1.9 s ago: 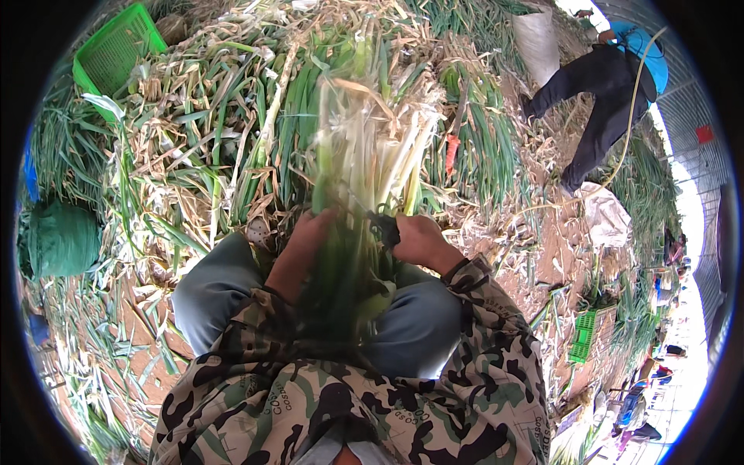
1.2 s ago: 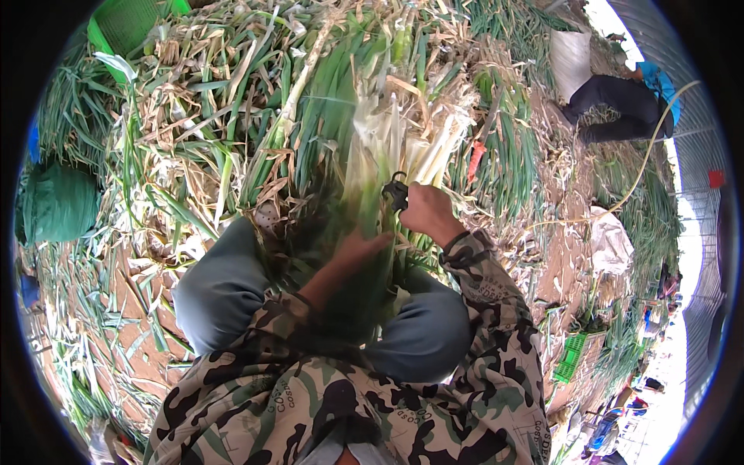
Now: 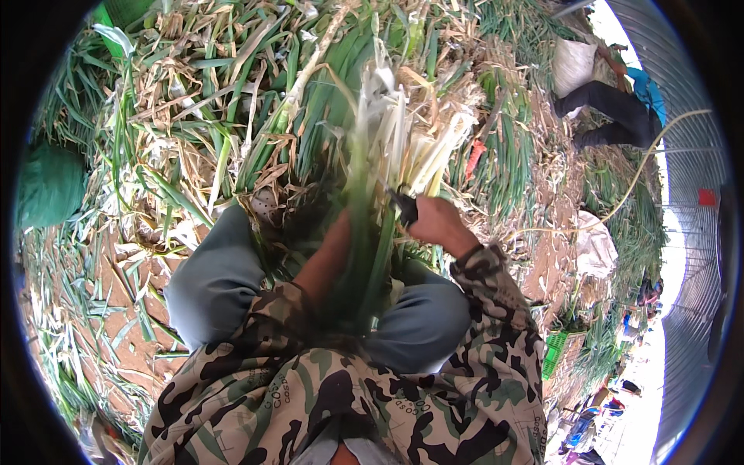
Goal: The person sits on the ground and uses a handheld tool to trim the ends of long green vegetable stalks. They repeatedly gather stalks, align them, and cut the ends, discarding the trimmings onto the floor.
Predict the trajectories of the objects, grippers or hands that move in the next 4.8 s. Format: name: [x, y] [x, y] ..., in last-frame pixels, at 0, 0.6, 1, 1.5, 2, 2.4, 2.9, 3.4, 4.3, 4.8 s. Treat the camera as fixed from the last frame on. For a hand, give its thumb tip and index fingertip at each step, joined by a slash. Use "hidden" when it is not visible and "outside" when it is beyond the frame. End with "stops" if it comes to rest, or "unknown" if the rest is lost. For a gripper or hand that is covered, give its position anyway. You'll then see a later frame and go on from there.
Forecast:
black-handled scissors: [405, 207] [403, 221] [392, 162] [422, 160] [422, 245] [418, 213] [408, 173] [417, 198] [421, 184] [373, 239]
bunch of long green onions: [367, 203] [371, 215] [362, 201] [371, 202] [380, 207] [378, 207] [379, 194] stops
green onion stalk with dry root end: [286, 107] [286, 107] [286, 107] [286, 107] [286, 107] [286, 107] [296, 95] [303, 105] [366, 224] hidden
left hand: [360, 204]/[376, 210] [366, 201]/[385, 215] [363, 213]/[378, 220] [389, 230]/[377, 221] [377, 219]/[376, 202] [396, 262]/[378, 228] [300, 111]/[280, 114] [300, 144]/[282, 140] [369, 226]/[374, 227] [365, 212]/[368, 223]
right hand: [412, 226]/[418, 217] [415, 242]/[420, 233] [401, 180]/[406, 176] [423, 179]/[431, 178] [429, 259]/[435, 249] [420, 229]/[430, 221] [396, 189]/[417, 180] [401, 211]/[421, 197] [418, 219]/[432, 196] [382, 259]/[390, 229]

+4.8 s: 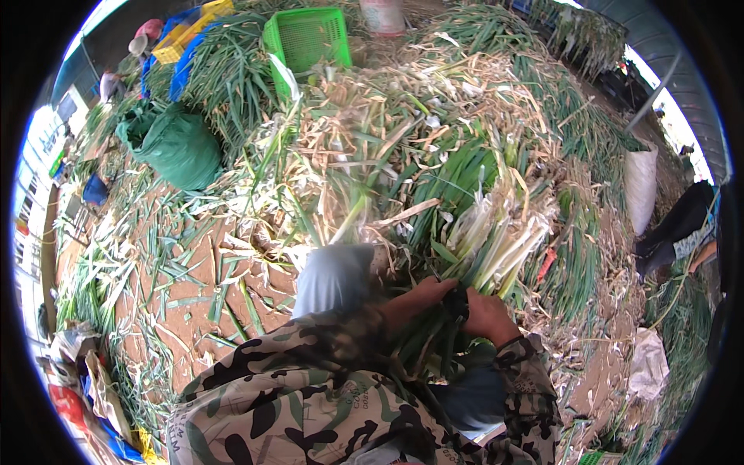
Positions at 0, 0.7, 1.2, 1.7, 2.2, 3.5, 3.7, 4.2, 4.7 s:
black-handled scissors: [457, 302] [481, 297] [494, 302] [494, 307] [491, 269] [490, 239] [491, 248] [479, 307] [514, 329]
bunch of long green onions: [467, 265] [462, 270] [462, 281] [457, 284] [460, 278] [464, 266] [465, 266] [458, 264] [473, 262]
left hand: [457, 278]/[455, 291] [451, 287]/[454, 285] [458, 295]/[462, 295] [458, 296]/[459, 302] [454, 300]/[454, 308] [450, 304]/[449, 308] [450, 296]/[449, 299] [441, 287]/[438, 289] [431, 268]/[418, 250]
right hand: [460, 319]/[471, 298] [485, 317]/[495, 310] [490, 327]/[499, 323] [492, 328]/[501, 324] [490, 286]/[495, 287] [489, 254]/[494, 257] [490, 264]/[495, 268] [479, 318]/[490, 317] [501, 337]/[512, 339]

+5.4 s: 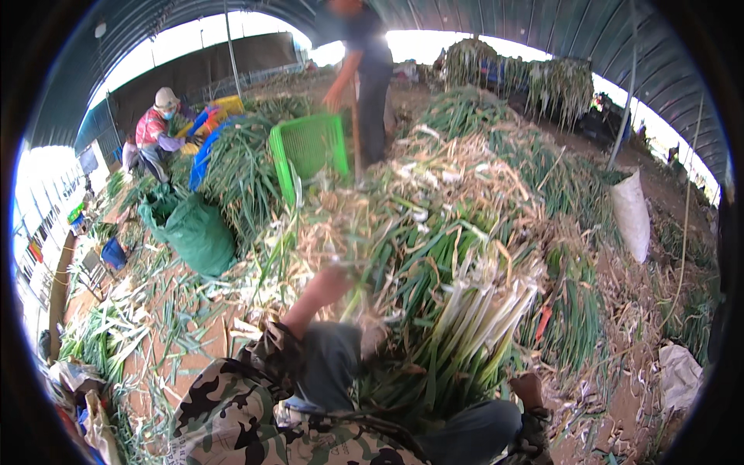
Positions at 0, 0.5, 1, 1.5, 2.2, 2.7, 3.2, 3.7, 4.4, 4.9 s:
left hand: [361, 282]/[352, 272] [374, 304]/[368, 302] [385, 302]/[375, 304] [368, 303]/[368, 298] [366, 300]/[367, 295] [363, 299]/[356, 297] [369, 300]/[371, 293] stops
right hand: [510, 379]/[518, 382] [452, 331]/[462, 327] [464, 347]/[469, 348] [446, 348]/[453, 348] [447, 354]/[457, 356] [456, 356]/[467, 360] [453, 355]/[461, 358] [454, 355]/[463, 358] [457, 355]/[468, 360] [459, 358]/[469, 363]

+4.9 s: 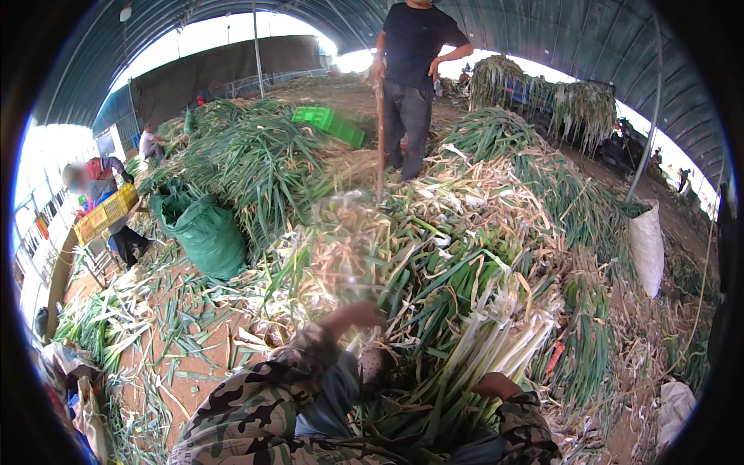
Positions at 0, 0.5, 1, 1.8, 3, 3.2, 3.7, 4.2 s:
left hand: [385, 323]/[388, 316] [409, 336]/[403, 325] [410, 347]/[411, 332] [407, 345]/[407, 332] [395, 324]/[391, 325] [410, 322]/[403, 321] [414, 340]/[407, 335] [399, 335]/[392, 334]
right hand: [472, 390]/[481, 394] [478, 390]/[482, 396] [480, 393]/[484, 395] [480, 392]/[484, 395] [476, 374]/[485, 379] [481, 374]/[489, 380] [474, 375]/[483, 381] [470, 378]/[474, 380]

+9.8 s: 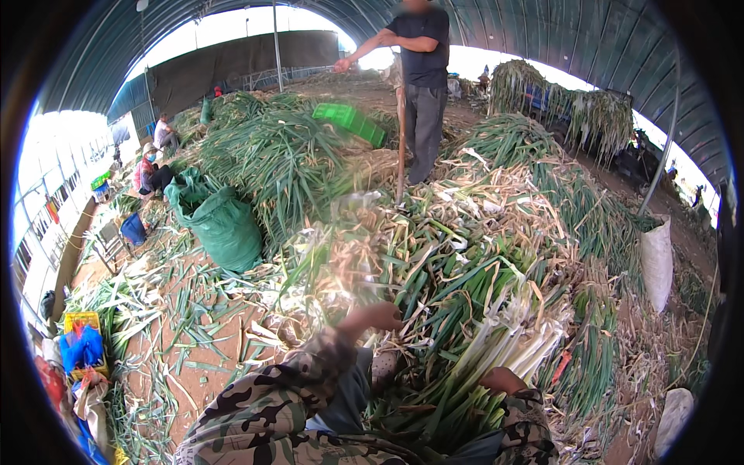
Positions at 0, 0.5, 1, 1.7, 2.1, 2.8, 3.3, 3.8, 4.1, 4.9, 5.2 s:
left hand: [402, 325]/[395, 326] [402, 325]/[395, 326] [402, 325]/[395, 326] [402, 325]/[405, 318] [401, 324]/[399, 322] [403, 324]/[405, 322] [404, 324]/[397, 327] [405, 324]/[398, 326] [405, 324]/[396, 326] [410, 332]/[415, 325] [412, 326]/[410, 327]
right hand: [478, 382]/[484, 385] [482, 381]/[490, 387] [483, 383]/[489, 388] [486, 386]/[490, 390] [486, 385]/[491, 392] [490, 389]/[496, 396] [490, 389]/[495, 395] [490, 388]/[495, 393] [487, 386]/[493, 389] [381, 223]/[399, 196] [414, 299]/[425, 289]

